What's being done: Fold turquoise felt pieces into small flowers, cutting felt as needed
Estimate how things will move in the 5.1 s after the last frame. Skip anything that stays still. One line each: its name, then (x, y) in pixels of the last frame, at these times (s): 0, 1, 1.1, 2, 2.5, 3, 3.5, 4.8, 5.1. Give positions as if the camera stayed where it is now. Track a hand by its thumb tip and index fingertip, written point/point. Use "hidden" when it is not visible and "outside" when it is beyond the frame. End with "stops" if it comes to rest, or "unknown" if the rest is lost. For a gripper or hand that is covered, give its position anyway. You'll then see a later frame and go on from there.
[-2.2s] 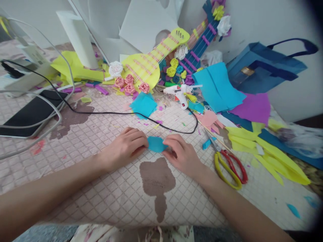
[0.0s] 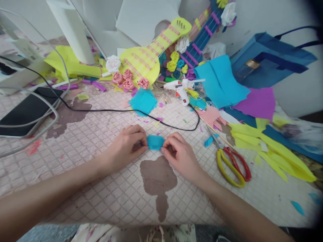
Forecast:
left hand: (145, 145)/(145, 149) (145, 144)/(145, 148) (146, 145)/(145, 148) (147, 144)/(145, 147) (146, 143)/(145, 147) (146, 144)/(145, 147) (146, 144)/(144, 147) (144, 144)/(148, 146) (157, 143)/(149, 138)

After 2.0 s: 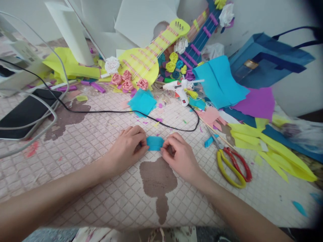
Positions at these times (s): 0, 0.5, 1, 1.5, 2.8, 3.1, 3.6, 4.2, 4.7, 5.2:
left hand: (146, 145)/(145, 148) (146, 145)/(144, 148) (146, 146)/(144, 148) (145, 146)/(143, 149) (144, 145)/(148, 147) (156, 144)/(149, 139) (148, 146)/(147, 136) (145, 140)/(146, 138) (146, 135)/(147, 135) (152, 139)/(150, 139)
right hand: (165, 149)/(165, 151) (165, 149)/(165, 151) (165, 150)/(165, 152) (165, 149)/(165, 151) (163, 148)/(163, 149) (164, 148)/(163, 147) (165, 150)/(164, 147) (170, 140)/(168, 142) (170, 141)/(167, 142) (167, 140)/(166, 141)

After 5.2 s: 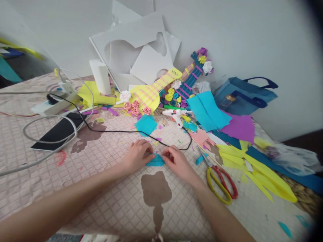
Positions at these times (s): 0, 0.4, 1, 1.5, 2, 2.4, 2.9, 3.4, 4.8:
left hand: (153, 155)/(151, 155) (154, 151)/(150, 153) (158, 149)/(153, 153) (158, 151)/(153, 153) (153, 153)/(150, 152) (149, 152)/(146, 151) (150, 153)/(146, 150) (148, 151)/(145, 151) (145, 164)/(146, 166)
right hand: (165, 157)/(164, 157) (164, 155)/(166, 157) (159, 157)/(161, 158) (161, 156)/(160, 155) (163, 157)/(162, 154) (167, 164)/(164, 162) (162, 163)/(160, 162) (163, 162)/(161, 165) (162, 165)/(161, 167)

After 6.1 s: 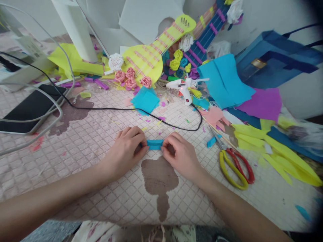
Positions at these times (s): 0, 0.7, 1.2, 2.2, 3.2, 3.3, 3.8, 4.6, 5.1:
left hand: (146, 146)/(145, 148) (145, 146)/(144, 149) (145, 145)/(145, 146) (149, 145)/(147, 144) (147, 149)/(151, 145) (147, 148)/(150, 147) (148, 149)/(149, 149) (147, 141)/(145, 142) (146, 139)/(143, 142)
right hand: (166, 148)/(166, 150) (166, 148)/(165, 150) (166, 148)/(164, 150) (160, 147)/(163, 146) (163, 149)/(160, 147) (162, 150)/(159, 149) (163, 146)/(159, 149) (164, 141)/(165, 144) (164, 140)/(166, 144)

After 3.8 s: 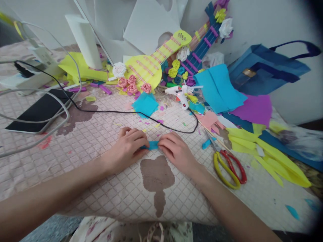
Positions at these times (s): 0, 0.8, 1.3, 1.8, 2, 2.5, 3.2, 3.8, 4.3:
small turquoise felt piece: (152, 145) (153, 143) (153, 143) (153, 142) (153, 142) (153, 146) (153, 144) (157, 139) (155, 138)
left hand: (147, 149)/(148, 150) (146, 142)/(144, 143) (146, 140)/(143, 143) (145, 140)/(142, 142) (145, 139)/(143, 140) (147, 139)/(146, 141) (143, 141)/(146, 143) (153, 140)/(148, 140) (155, 142)/(152, 143)
right hand: (161, 146)/(157, 149) (162, 142)/(163, 145) (162, 141)/(164, 145) (162, 141)/(163, 145) (161, 140)/(163, 143) (161, 141)/(161, 143) (160, 145)/(160, 141) (156, 148)/(158, 144) (155, 149)/(159, 147)

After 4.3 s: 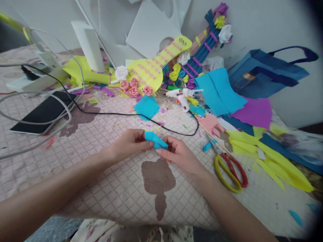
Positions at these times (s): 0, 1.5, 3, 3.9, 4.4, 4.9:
small turquoise felt piece: (156, 141) (155, 145) (155, 148) (155, 149) (161, 150) (158, 159)
left hand: (156, 145)/(153, 146) (156, 142)/(152, 141) (151, 141)/(147, 145) (149, 145)/(147, 145) (158, 145)/(156, 145) (158, 153)/(156, 153)
right hand: (157, 151)/(160, 149) (158, 146)/(163, 151) (162, 146)/(162, 145) (163, 149)/(162, 147) (161, 146)/(164, 149) (159, 148)/(162, 150)

